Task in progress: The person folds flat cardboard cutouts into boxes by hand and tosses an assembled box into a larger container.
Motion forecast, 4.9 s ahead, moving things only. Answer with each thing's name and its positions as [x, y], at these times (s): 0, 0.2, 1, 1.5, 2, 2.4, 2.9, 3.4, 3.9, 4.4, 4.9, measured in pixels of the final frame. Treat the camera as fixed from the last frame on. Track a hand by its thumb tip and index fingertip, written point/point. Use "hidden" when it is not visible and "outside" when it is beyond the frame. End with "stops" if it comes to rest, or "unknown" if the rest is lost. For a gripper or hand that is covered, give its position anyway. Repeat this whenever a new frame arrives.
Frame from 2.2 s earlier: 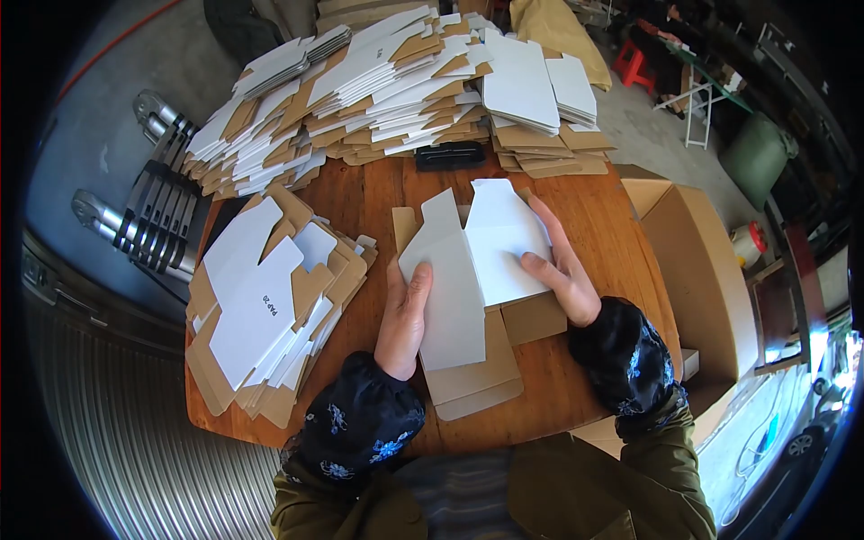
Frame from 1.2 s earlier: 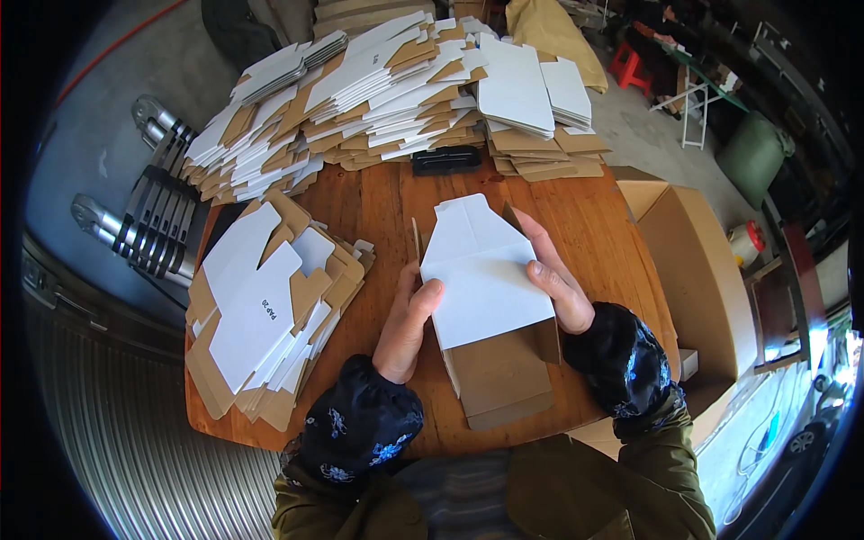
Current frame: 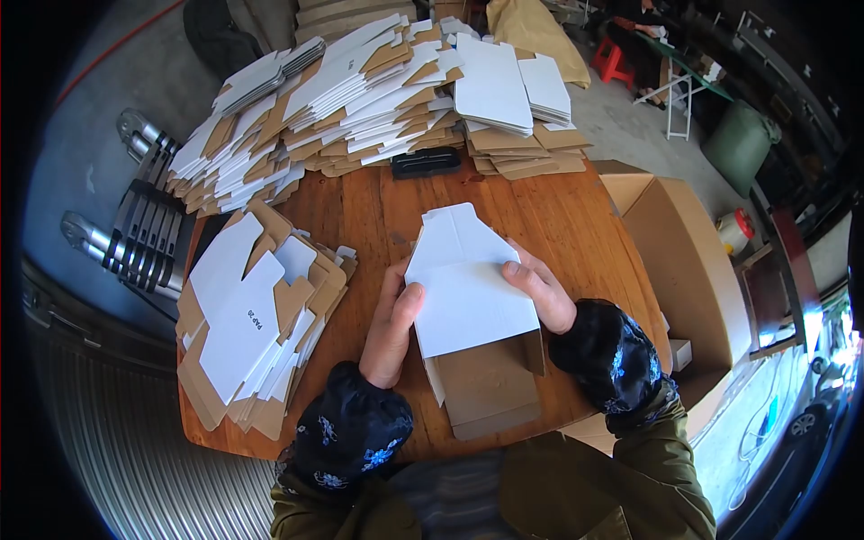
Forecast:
white folding cardboard box: [474, 306] [473, 306] [475, 312] [476, 318] [475, 323] [473, 319] [473, 305] [470, 311] [459, 322] [486, 319] [482, 320]
left hand: [416, 285]/[422, 259] [414, 281]/[411, 249] [412, 285]/[432, 277] [417, 288]/[437, 275] [414, 291]/[440, 267] [418, 286]/[450, 270] [426, 284]/[437, 256] [429, 283]/[410, 230] [421, 267]/[410, 252] [458, 264]/[449, 223] [440, 282]/[447, 230]
right hand: [506, 260]/[476, 261] [505, 260]/[477, 260] [502, 266]/[474, 260] [500, 264]/[468, 269] [499, 265]/[470, 284] [499, 268]/[473, 292] [500, 266]/[477, 237] [496, 277]/[482, 233] [484, 289]/[481, 280] [503, 294]/[506, 293] [497, 287]/[508, 283]

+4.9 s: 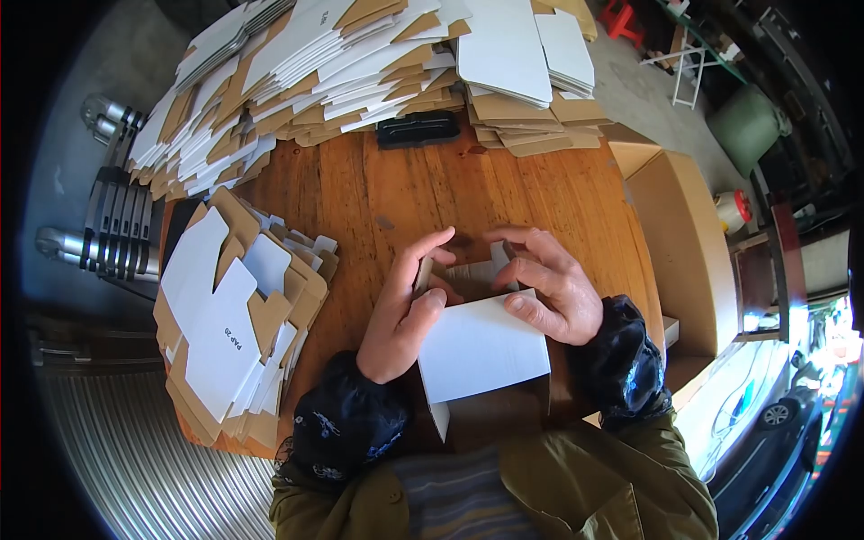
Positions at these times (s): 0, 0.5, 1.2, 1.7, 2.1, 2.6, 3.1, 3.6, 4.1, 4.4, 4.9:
white folding cardboard box: [482, 344] [483, 339] [483, 332] [487, 342] [487, 355] [480, 360] [483, 370] [481, 371] [483, 368] [483, 361] [489, 362]
left hand: [435, 301]/[444, 232] [428, 290]/[426, 228] [433, 278]/[416, 231] [443, 292]/[423, 234] [444, 322]/[438, 260] [430, 316]/[407, 277] [432, 330]/[421, 290] [432, 334]/[420, 291] [430, 323]/[416, 283] stops
right hand: [501, 308]/[512, 298] [506, 294]/[521, 285] [516, 270]/[517, 220] [516, 275]/[503, 234] [524, 300]/[512, 247] [521, 313]/[514, 255] [526, 328]/[528, 263] [522, 331]/[535, 268] [519, 328]/[534, 263] [521, 324]/[534, 262] [529, 315]/[546, 266]

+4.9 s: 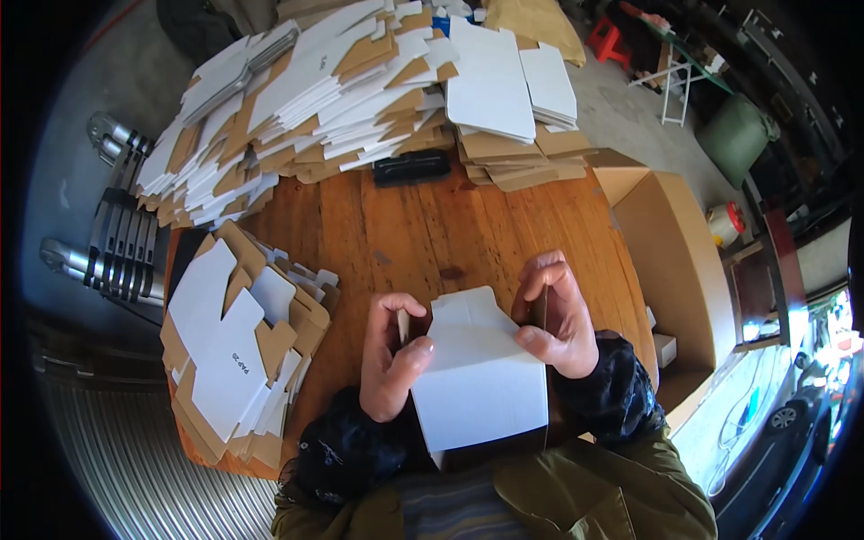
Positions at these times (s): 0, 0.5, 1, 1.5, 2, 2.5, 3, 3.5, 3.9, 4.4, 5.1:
white folding cardboard box: [479, 383] [483, 370] [483, 370] [482, 370] [485, 375] [480, 369] [446, 327] [462, 291] [466, 337] [463, 337] [485, 349]
left hand: [428, 348]/[416, 311] [433, 328]/[428, 296] [422, 312]/[429, 294] [413, 310]/[437, 286] [406, 313]/[421, 302] [399, 308]/[409, 302] [340, 302]/[349, 298] [379, 313]/[387, 315] [431, 428]/[411, 398] [406, 328]/[399, 296] [443, 344]/[435, 311]
right hand: [515, 339]/[529, 294] [513, 313]/[514, 282] [508, 299]/[491, 279] [518, 286]/[488, 272] [516, 289]/[481, 273] [522, 287]/[491, 261] [531, 276]/[502, 245] [517, 279]/[519, 244] [552, 271]/[542, 248] [525, 327]/[522, 300] [520, 268]/[497, 258]

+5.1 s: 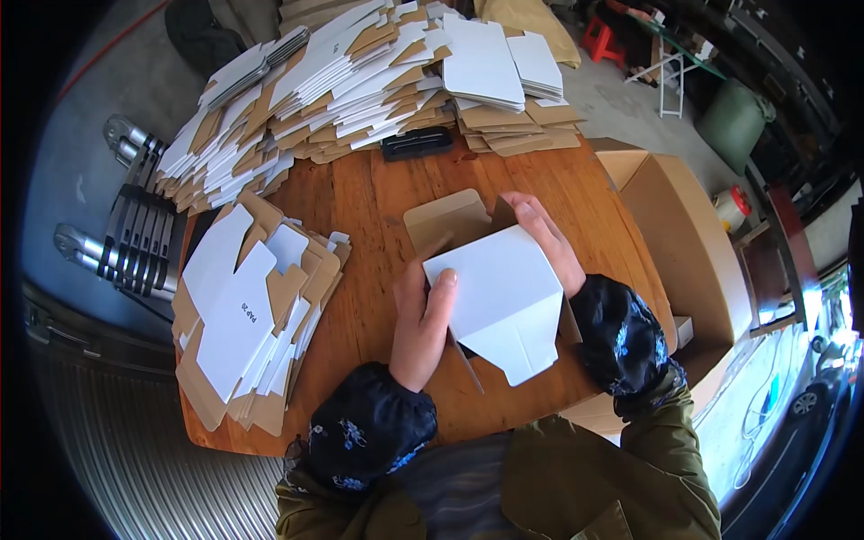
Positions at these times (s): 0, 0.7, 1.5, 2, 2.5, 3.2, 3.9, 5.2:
white folding cardboard box: [493, 288] [492, 293] [490, 296] [486, 299] [486, 297] [488, 296] [489, 299] [494, 313]
left hand: [449, 273]/[442, 254] [440, 275]/[450, 264] [435, 271]/[451, 268] [424, 256]/[453, 261] [411, 257]/[421, 266] [427, 282]/[443, 274] [433, 286]/[437, 285] [451, 282]/[439, 269]
right hand: [520, 204]/[499, 205] [527, 214]/[494, 238] [510, 232]/[498, 234] [520, 213]/[476, 250] [517, 213]/[484, 232] [542, 234]/[501, 195] [539, 230]/[498, 252] [525, 226]/[501, 248]

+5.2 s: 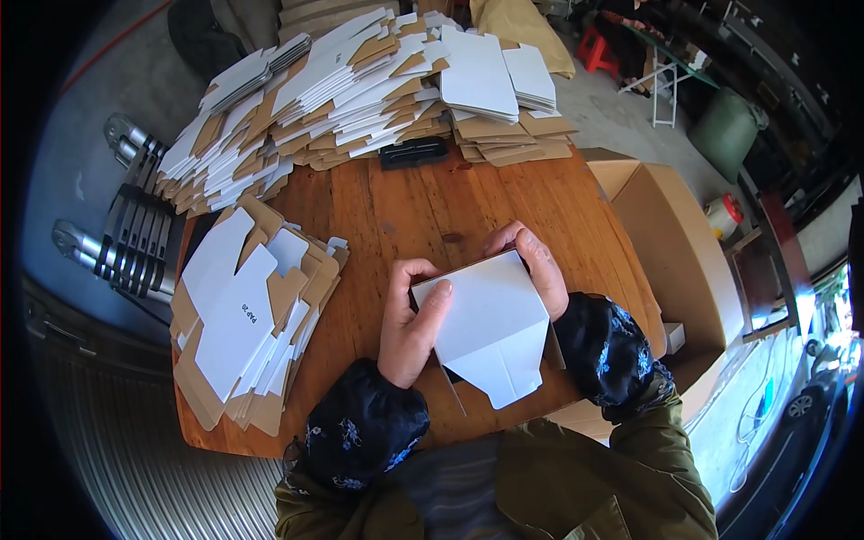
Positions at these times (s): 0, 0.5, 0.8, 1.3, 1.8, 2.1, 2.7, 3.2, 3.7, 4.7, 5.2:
white folding cardboard box: [487, 316] [489, 321] [488, 324] [493, 334] [488, 334] [488, 336] [482, 341] [477, 353] [482, 353] [485, 363] [489, 367]
left hand: [447, 286]/[435, 273] [441, 289]/[445, 281] [439, 289]/[447, 277] [428, 281]/[438, 270] [418, 282]/[442, 281] [420, 285]/[445, 288] [425, 304]/[439, 297] [409, 285]/[413, 269] [418, 276]/[423, 271] stops
right hand: [517, 232]/[494, 254] [499, 262]/[498, 254] [499, 263]/[492, 257] [497, 253]/[470, 252] [507, 238]/[474, 267] [500, 246]/[482, 271] [495, 266]/[486, 272] [510, 239]/[496, 254] [533, 497]/[557, 472] [552, 498]/[555, 485] [549, 519]/[543, 509]

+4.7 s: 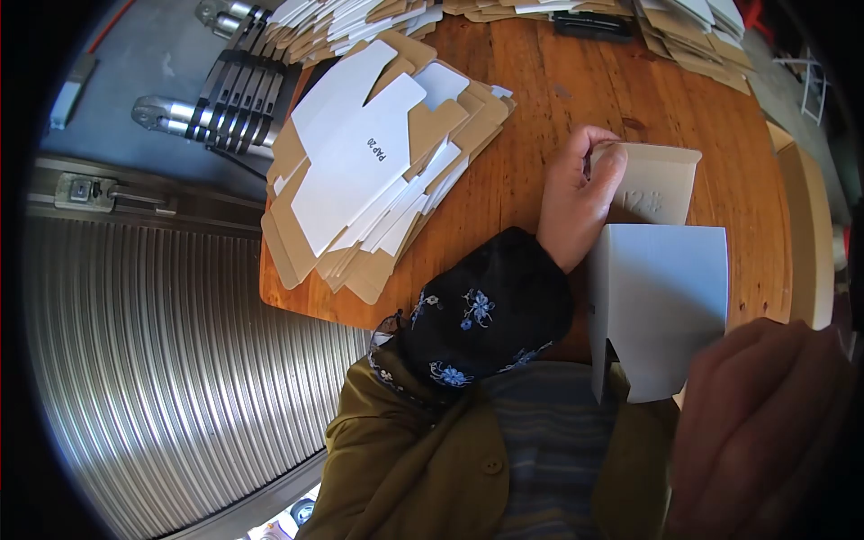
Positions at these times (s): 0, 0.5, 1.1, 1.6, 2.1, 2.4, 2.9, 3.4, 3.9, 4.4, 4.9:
white folding cardboard box: [657, 281] [657, 286] [659, 232] [695, 145] [669, 177] [676, 173] [695, 190] [688, 153] [673, 183] stops
left hand: [619, 150]/[620, 150] [616, 150]/[616, 149] [532, 114]/[547, 105] [596, 177]/[578, 135] [524, 184]/[523, 227] [646, 142]/[624, 97] [654, 158]/[639, 118] [645, 219]/[589, 59] [635, 242]/[628, 147] [658, 223]/[629, 140] [661, 211]/[629, 134]
right hand: [709, 487]/[711, 469] [686, 510]/[685, 494] [734, 254]/[726, 220] [756, 103]/[730, 94] [769, 108]/[725, 74] [771, 114]/[725, 97] [760, 131]/[721, 86] [796, 196]/[728, 72] [729, 231]/[700, 156] [717, 231]/[694, 157] [743, 229]/[701, 139]

